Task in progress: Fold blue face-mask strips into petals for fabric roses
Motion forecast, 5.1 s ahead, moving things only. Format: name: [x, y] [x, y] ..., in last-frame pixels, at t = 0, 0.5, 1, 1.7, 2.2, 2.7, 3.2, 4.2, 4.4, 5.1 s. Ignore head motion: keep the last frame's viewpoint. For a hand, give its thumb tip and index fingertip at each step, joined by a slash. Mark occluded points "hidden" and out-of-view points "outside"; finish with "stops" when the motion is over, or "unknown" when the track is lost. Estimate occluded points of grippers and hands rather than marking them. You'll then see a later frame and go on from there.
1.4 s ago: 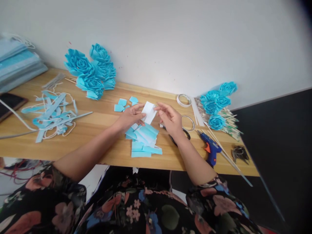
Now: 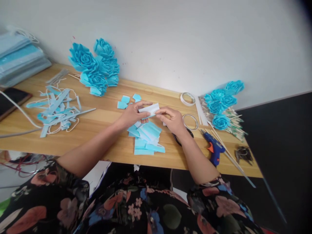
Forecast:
left hand: [151, 114]/[152, 104] [151, 115]/[153, 105] [152, 114]/[154, 106] [149, 114]/[151, 99] [149, 107]/[147, 94] [152, 112]/[148, 118] stops
right hand: [156, 115]/[155, 114] [156, 114]/[157, 113] [156, 114]/[158, 107] [154, 115]/[159, 97] [154, 114]/[154, 102] [153, 114]/[154, 103] [160, 109]/[155, 102] [159, 109]/[157, 113] [160, 109]/[156, 110] [156, 114]/[150, 115]

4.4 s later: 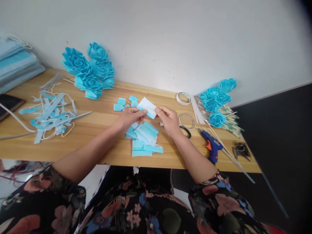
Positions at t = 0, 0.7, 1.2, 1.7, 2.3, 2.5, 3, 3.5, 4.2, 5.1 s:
blue and white mask fabric piece: [148, 108] [147, 106] [147, 107] [148, 108] [149, 108] [150, 108] [151, 109] [152, 110] [149, 118] [146, 118]
right hand: [156, 109]/[153, 111] [153, 114]/[146, 115] [150, 115]/[148, 115] [152, 113]/[154, 112] [152, 113]/[153, 113] [152, 112]/[154, 113] [150, 115]/[155, 117] [150, 114]/[151, 113] [153, 113]/[152, 111] [154, 115]/[149, 116]

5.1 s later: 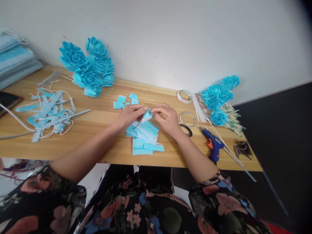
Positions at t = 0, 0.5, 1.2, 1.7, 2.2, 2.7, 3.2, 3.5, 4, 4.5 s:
blue and white mask fabric piece: [147, 116] [148, 116] [154, 109] [152, 106] [151, 104] [150, 103] [150, 104] [150, 105] [151, 106] [150, 108]
left hand: [149, 108]/[141, 118] [149, 109]/[143, 117] [149, 113]/[146, 117] [148, 109]/[145, 115] [149, 110]/[146, 115] [148, 110]/[146, 114] [149, 111]/[147, 116] [150, 112]/[148, 118] [149, 112]/[146, 118] [146, 115]/[145, 120]
right hand: [155, 113]/[149, 114] [158, 108]/[152, 107] [153, 111]/[158, 115] [159, 105]/[156, 106] [151, 111]/[153, 107] [152, 113]/[151, 112] [154, 110]/[154, 111] [155, 110]/[155, 111] [155, 110]/[155, 106] [154, 110]/[154, 109]

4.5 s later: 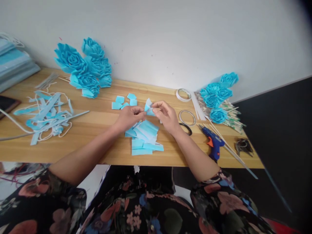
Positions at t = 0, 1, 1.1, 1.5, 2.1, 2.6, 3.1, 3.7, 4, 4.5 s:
right hand: [152, 110]/[152, 109] [151, 109]/[153, 111] [151, 110]/[153, 111] [151, 110]/[153, 111] [150, 111]/[151, 97] [152, 109]/[151, 99] [149, 111]/[148, 110] [152, 107]/[154, 110] [152, 107]/[154, 112] [150, 109]/[152, 113]

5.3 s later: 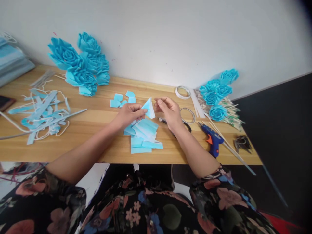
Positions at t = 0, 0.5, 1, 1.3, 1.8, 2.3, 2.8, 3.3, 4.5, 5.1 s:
blue and white mask fabric piece: [149, 109] [148, 108] [143, 102] [143, 102] [145, 103] [143, 101] [144, 101] [146, 102] [147, 106] [148, 108]
left hand: [148, 111]/[143, 117] [149, 111]/[144, 118] [145, 104]/[141, 111] [145, 104]/[141, 112] [147, 107]/[142, 115] [145, 103]/[141, 111] [146, 104]/[142, 112] [147, 105]/[144, 115] [148, 109]/[144, 117] [149, 114]/[146, 119]
right hand: [158, 100]/[155, 101] [149, 108]/[153, 113] [152, 106]/[152, 102] [151, 107]/[150, 107] [149, 108]/[150, 109] [148, 111]/[148, 107] [151, 107]/[150, 108] [150, 108]/[151, 109] [152, 106]/[151, 107] [150, 108]/[151, 110]

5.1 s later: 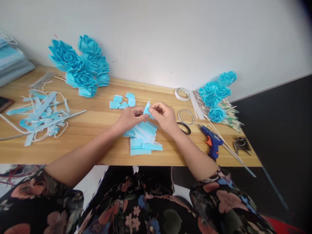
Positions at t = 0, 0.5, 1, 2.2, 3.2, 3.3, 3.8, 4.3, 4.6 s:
left hand: [149, 116]/[145, 121] [150, 114]/[145, 119] [147, 108]/[144, 116] [144, 107]/[139, 111] [146, 106]/[142, 113] [146, 105]/[142, 113] [147, 106]/[143, 113] [147, 106]/[142, 116] [146, 106]/[141, 117]

